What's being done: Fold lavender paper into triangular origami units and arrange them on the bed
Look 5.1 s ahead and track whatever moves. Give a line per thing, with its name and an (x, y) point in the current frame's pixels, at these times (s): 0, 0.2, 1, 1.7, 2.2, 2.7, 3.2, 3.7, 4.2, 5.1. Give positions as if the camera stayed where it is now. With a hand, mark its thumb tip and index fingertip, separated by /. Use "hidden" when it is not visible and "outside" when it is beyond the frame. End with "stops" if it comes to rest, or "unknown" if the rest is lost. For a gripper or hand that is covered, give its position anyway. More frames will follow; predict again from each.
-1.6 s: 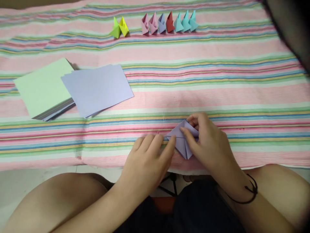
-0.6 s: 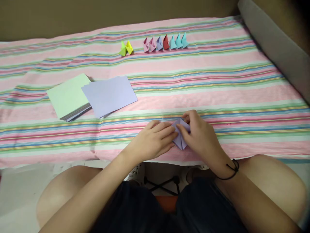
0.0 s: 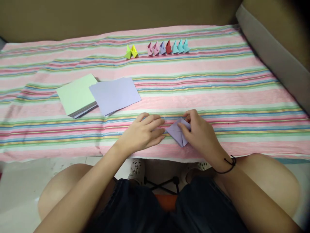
left hand: (164, 137)/(165, 131) (167, 136)/(169, 130) (166, 137)/(168, 133) (178, 142)/(179, 135) (177, 141)/(178, 134) (176, 142)/(178, 132) stops
right hand: (181, 123)/(183, 117) (181, 123)/(183, 117) (181, 123)/(183, 117) (184, 123)/(185, 117) (187, 141)/(179, 131) (187, 141)/(178, 131) (194, 142)/(185, 131) (202, 143)/(192, 132) (196, 130)/(196, 131) (195, 141)/(190, 132)

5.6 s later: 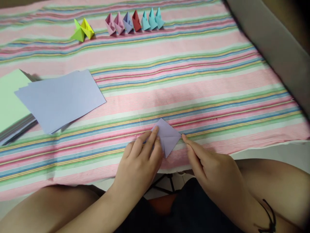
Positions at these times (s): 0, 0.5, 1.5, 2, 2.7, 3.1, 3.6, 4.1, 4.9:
folded lavender origami paper: (165, 137) (164, 137) (164, 138) (162, 138) (165, 145) (162, 142) (153, 133) (151, 124) (159, 149)
left hand: (159, 151)/(159, 140) (160, 152)/(160, 140) (159, 153)/(161, 142) (153, 139)/(154, 124) (167, 148)/(162, 142) (163, 153)/(157, 139) (151, 136)/(147, 125) (143, 126)/(148, 116) (151, 142)/(145, 127)
right hand: (192, 148)/(184, 136) (184, 150)/(174, 138) (189, 145)/(179, 138) (177, 135)/(178, 136) (172, 149)/(175, 120) (196, 147)/(191, 105) (176, 138)/(175, 124) (157, 154)/(149, 151) (170, 153)/(163, 142)

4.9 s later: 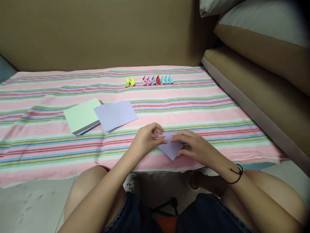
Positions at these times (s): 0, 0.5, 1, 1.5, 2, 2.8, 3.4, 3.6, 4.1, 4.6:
left hand: (166, 142)/(163, 132) (166, 153)/(167, 146) (166, 146)/(168, 141) (179, 162)/(175, 146) (175, 159)/(174, 145) (175, 158)/(174, 145) (176, 158)/(174, 145) stops
right hand: (178, 151)/(173, 142) (178, 148)/(173, 147) (174, 140)/(172, 139) (176, 142)/(170, 138) stops

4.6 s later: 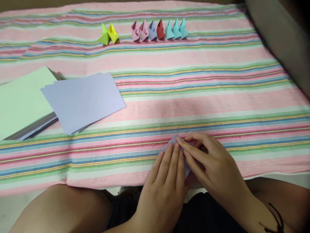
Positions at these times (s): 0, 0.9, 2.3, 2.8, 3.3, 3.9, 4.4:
left hand: (186, 177)/(184, 153) (193, 187)/(183, 161) (186, 191)/(179, 163) (187, 190)/(178, 162) (185, 190)/(180, 162) (187, 191)/(179, 162) (184, 188)/(176, 161)
right hand: (188, 153)/(177, 139) (188, 152)/(176, 139) (182, 148)/(181, 139) (181, 148)/(179, 141) stops

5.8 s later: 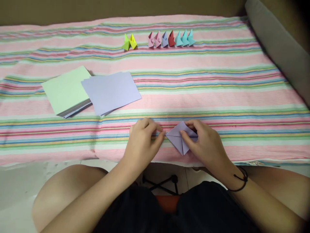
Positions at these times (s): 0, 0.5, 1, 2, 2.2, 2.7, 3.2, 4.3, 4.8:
left hand: (164, 133)/(165, 133) (176, 133)/(169, 125) (167, 134)/(168, 123) (172, 133)/(183, 131) (177, 141)/(183, 134) (180, 148)/(182, 136) (181, 149)/(182, 137) (175, 142)/(181, 136) (176, 141)/(180, 136)
right hand: (183, 131)/(184, 127) (183, 130)/(184, 128) (183, 131)/(184, 128) (187, 131)/(189, 119) (187, 131)/(188, 119) (188, 130)/(186, 118) (191, 130)/(182, 123) (189, 152)/(178, 138) (190, 151)/(179, 137)

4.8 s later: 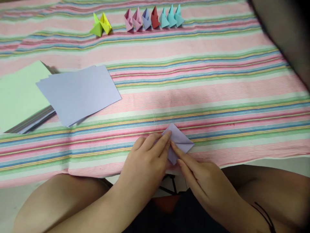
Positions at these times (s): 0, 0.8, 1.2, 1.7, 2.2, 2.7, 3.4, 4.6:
folded lavender origami paper: (175, 142) (175, 143) (175, 142) (175, 143) (174, 143) (175, 144) (172, 145) (158, 140)
left hand: (166, 152)/(171, 143) (163, 151)/(171, 141) (162, 151)/(171, 140) (165, 151)/(172, 141) (165, 150)/(172, 142) (164, 150)/(170, 144) (152, 148)/(156, 149) (160, 144)/(155, 132)
right hand: (183, 163)/(170, 144) (191, 162)/(177, 143) (201, 164)/(183, 143) (201, 155)/(192, 141) (188, 153)/(180, 147) (205, 152)/(194, 148) (183, 141)/(182, 132) (171, 138)/(174, 115)

